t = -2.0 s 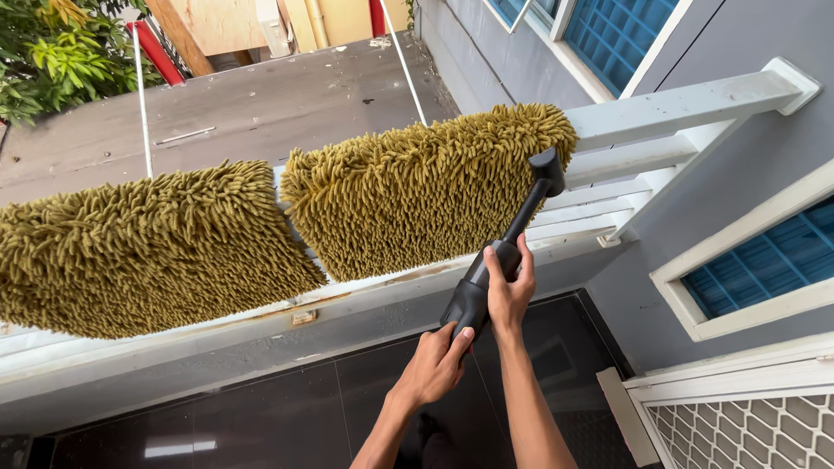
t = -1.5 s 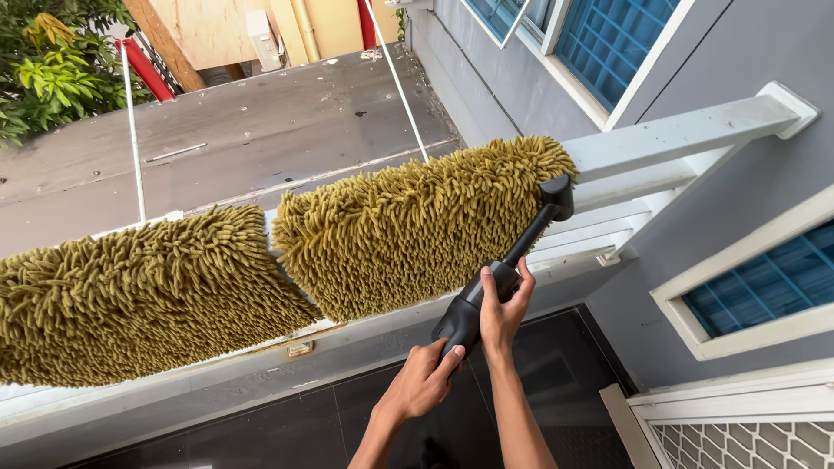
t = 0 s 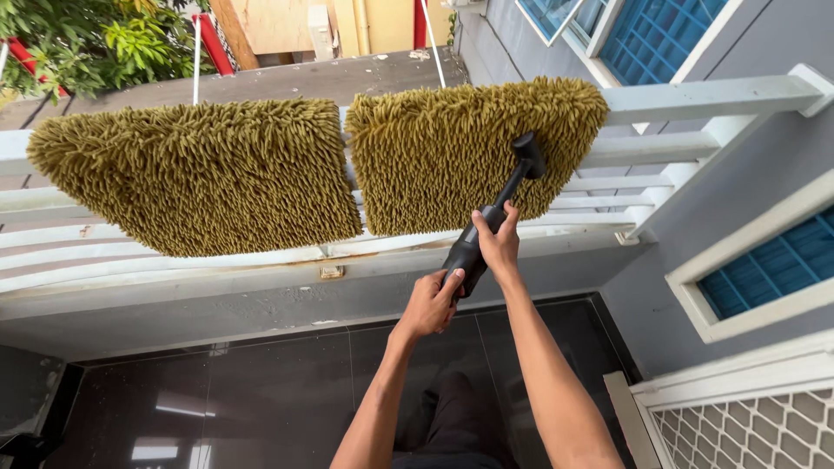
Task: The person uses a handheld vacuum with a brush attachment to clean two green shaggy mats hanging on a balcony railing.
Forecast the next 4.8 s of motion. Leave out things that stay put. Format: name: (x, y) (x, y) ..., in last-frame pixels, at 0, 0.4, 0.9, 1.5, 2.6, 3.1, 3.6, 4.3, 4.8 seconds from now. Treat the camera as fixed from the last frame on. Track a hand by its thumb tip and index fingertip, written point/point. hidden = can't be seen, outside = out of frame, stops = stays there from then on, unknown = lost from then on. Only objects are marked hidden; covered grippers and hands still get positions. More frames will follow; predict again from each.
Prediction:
black handheld vacuum with brush attachment: (482, 231) (468, 245) (449, 311) (427, 312) (388, 302) (416, 332) (436, 303) (414, 307) (384, 334)
left hand: (460, 269)/(457, 296) (445, 294)/(447, 321) (417, 377)/(429, 403) (402, 379)/(411, 401) (353, 373)/(364, 393) (386, 399)/(389, 424) (415, 360)/(414, 384) (395, 375)/(397, 399) (360, 406)/(367, 428)
right hand: (476, 214)/(506, 203) (460, 227)/(488, 211) (464, 269)/(460, 259) (436, 265)/(430, 287) (409, 256)/(397, 270) (425, 307)/(447, 289) (414, 305)/(470, 274) (402, 300)/(441, 265) (393, 294)/(401, 279)

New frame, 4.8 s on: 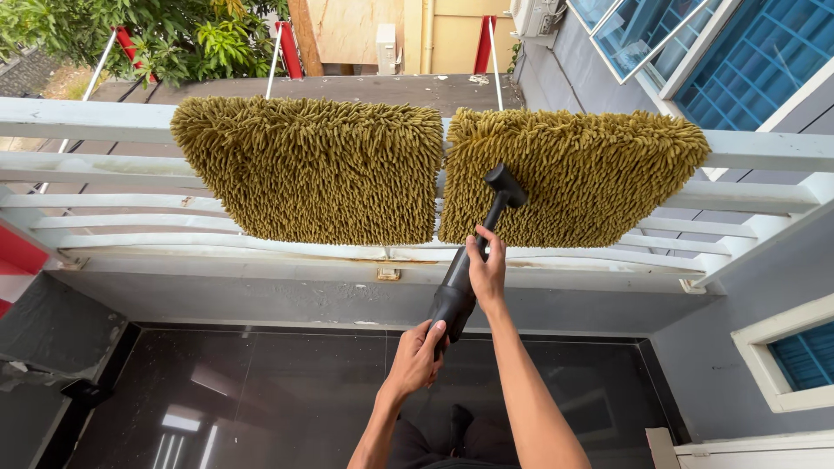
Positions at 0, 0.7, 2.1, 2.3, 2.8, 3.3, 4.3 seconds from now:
black handheld vacuum with brush attachment: (463, 270) (450, 280) (477, 258) (480, 277) (520, 254) (524, 277) (527, 279)
left hand: (441, 321)/(442, 345) (430, 330)/(435, 353) (460, 302)/(463, 326) (468, 312)/(469, 338) (507, 293)/(504, 319) (511, 313)/(507, 339) (515, 320)/(513, 344)
right hand: (471, 240)/(477, 231) (447, 254)/(457, 244) (478, 225)/(488, 217) (480, 248)/(487, 244) (526, 220)/(532, 216) (529, 251)/(540, 245) (516, 285)/(540, 264)

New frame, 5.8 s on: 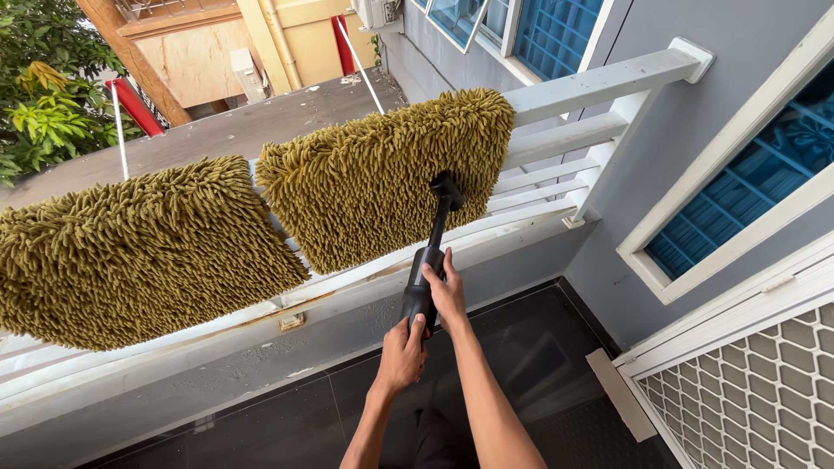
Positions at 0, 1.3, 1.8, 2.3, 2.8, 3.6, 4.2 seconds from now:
black handheld vacuum with brush attachment: (425, 267) (466, 227) (438, 257) (465, 238) (425, 267) (415, 270) (426, 253)
left hand: (420, 314)/(423, 337) (456, 272)/(453, 298) (433, 299)/(435, 323) (461, 275)/(456, 298) (429, 314)/(421, 330) (414, 309)/(416, 333) (423, 289)/(423, 313)
right hand: (424, 265)/(448, 248) (467, 222)/(496, 210) (437, 251)/(463, 236) (460, 247)/(480, 232) (423, 280)/(438, 262) (411, 282)/(434, 262) (423, 259)/(433, 243)

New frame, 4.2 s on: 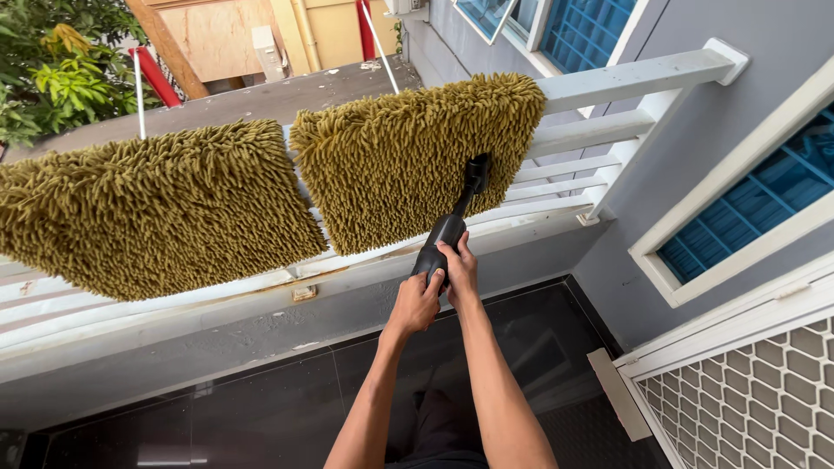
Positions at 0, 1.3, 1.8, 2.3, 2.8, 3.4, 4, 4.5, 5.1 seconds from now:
black handheld vacuum with brush attachment: (444, 236) (379, 272) (397, 266) (365, 281) (369, 277) (357, 304) (343, 296) (331, 288) (326, 307)
left hand: (441, 269)/(439, 293) (372, 313)/(373, 338) (381, 306)/(380, 333) (357, 327)/(361, 353) (351, 335)/(359, 361) (346, 355)/(353, 379) (326, 349)/(336, 373) (316, 354)/(327, 379) (309, 366)/(321, 390)
right hand: (441, 242)/(450, 229) (375, 286)/(401, 265) (400, 276)/(423, 257) (369, 290)/(388, 270) (376, 272)/(399, 248) (365, 288)/(374, 276) (353, 260)/(350, 267) (341, 254)/(344, 255) (335, 273)/(344, 282)

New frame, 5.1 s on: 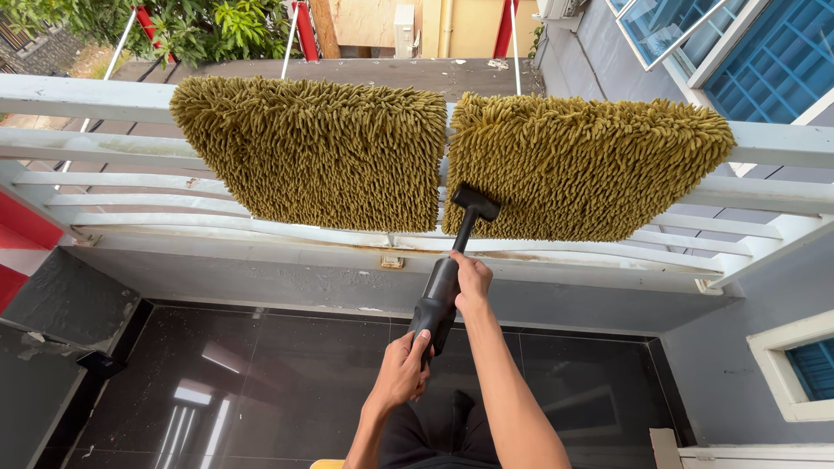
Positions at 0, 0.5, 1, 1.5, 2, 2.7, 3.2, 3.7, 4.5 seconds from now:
black handheld vacuum with brush attachment: (443, 280) (447, 275) (447, 261) (452, 277) (472, 276) (513, 273) (506, 286) (508, 288) (519, 288)
left hand: (425, 329)/(427, 355) (434, 313)/(436, 339) (433, 305)/(437, 334) (445, 312)/(451, 339) (468, 316)/(470, 343) (509, 320)/(505, 346) (501, 326)/(500, 352) (504, 318)/(506, 343) (521, 319)/(518, 344)
right hand: (453, 251)/(458, 262) (455, 245)/(460, 255) (460, 229)/(465, 238) (460, 246)/(465, 259) (475, 251)/(480, 253) (510, 268)/(542, 252) (498, 287)/(527, 271) (507, 285)/(522, 274) (519, 286)/(530, 280)

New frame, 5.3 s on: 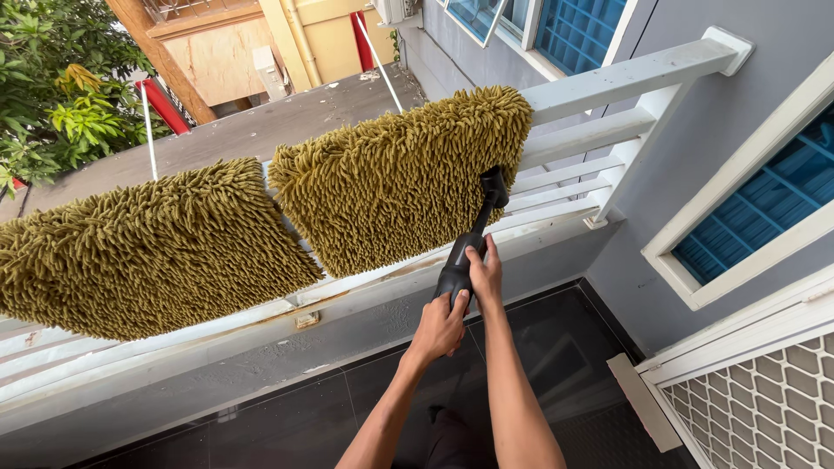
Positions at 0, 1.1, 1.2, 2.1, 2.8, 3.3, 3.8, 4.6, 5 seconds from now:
black handheld vacuum with brush attachment: (465, 253) (428, 281) (416, 293) (459, 256) (441, 285) (391, 295) (394, 298) (354, 323) (339, 331)
left hand: (465, 290)/(462, 316) (425, 319)/(426, 340) (415, 331)/(417, 356) (453, 292)/(446, 317) (426, 327)/(424, 352) (386, 340)/(389, 366) (380, 352)/(389, 379) (336, 383)/(351, 405) (320, 381)/(337, 403)
right hand: (469, 247)/(487, 234) (424, 293)/(441, 273) (419, 301)/(435, 280) (470, 247)/(475, 238) (440, 287)/(466, 270) (395, 302)/(411, 282) (400, 306)/(419, 282) (368, 317)/(378, 292) (351, 318)/(363, 297)

